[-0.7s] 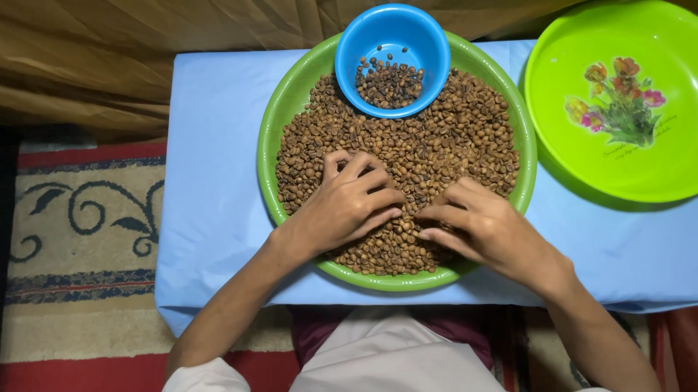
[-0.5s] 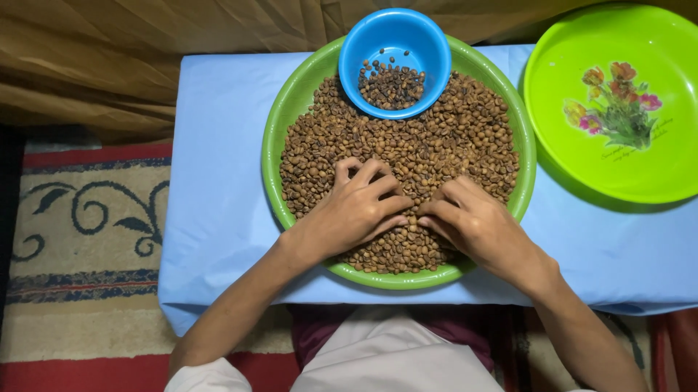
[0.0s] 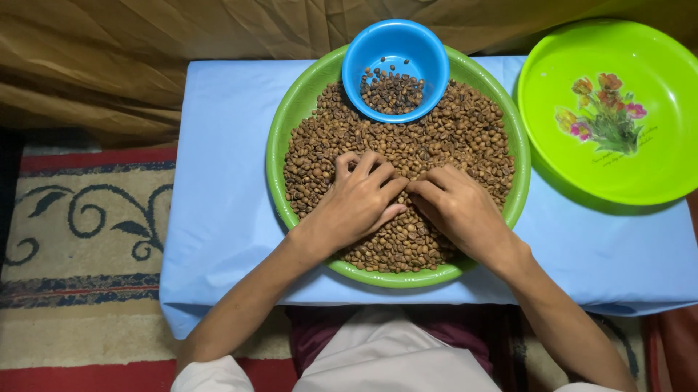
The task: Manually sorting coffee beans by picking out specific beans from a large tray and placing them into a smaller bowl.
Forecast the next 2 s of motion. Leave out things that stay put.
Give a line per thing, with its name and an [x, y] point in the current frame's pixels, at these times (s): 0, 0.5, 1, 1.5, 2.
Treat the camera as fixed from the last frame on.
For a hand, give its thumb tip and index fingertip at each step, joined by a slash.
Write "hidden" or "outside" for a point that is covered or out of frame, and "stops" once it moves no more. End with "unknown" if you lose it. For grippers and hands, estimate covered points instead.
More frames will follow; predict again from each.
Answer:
left hand: [401, 204]/[401, 184] [397, 197]/[406, 181] [375, 178]/[390, 165] [375, 180]/[389, 169] [378, 186]/[393, 176]
right hand: [417, 201]/[412, 188] [429, 185]/[417, 176] [428, 183]/[406, 165] [434, 185]/[418, 169] [423, 185]/[417, 178]

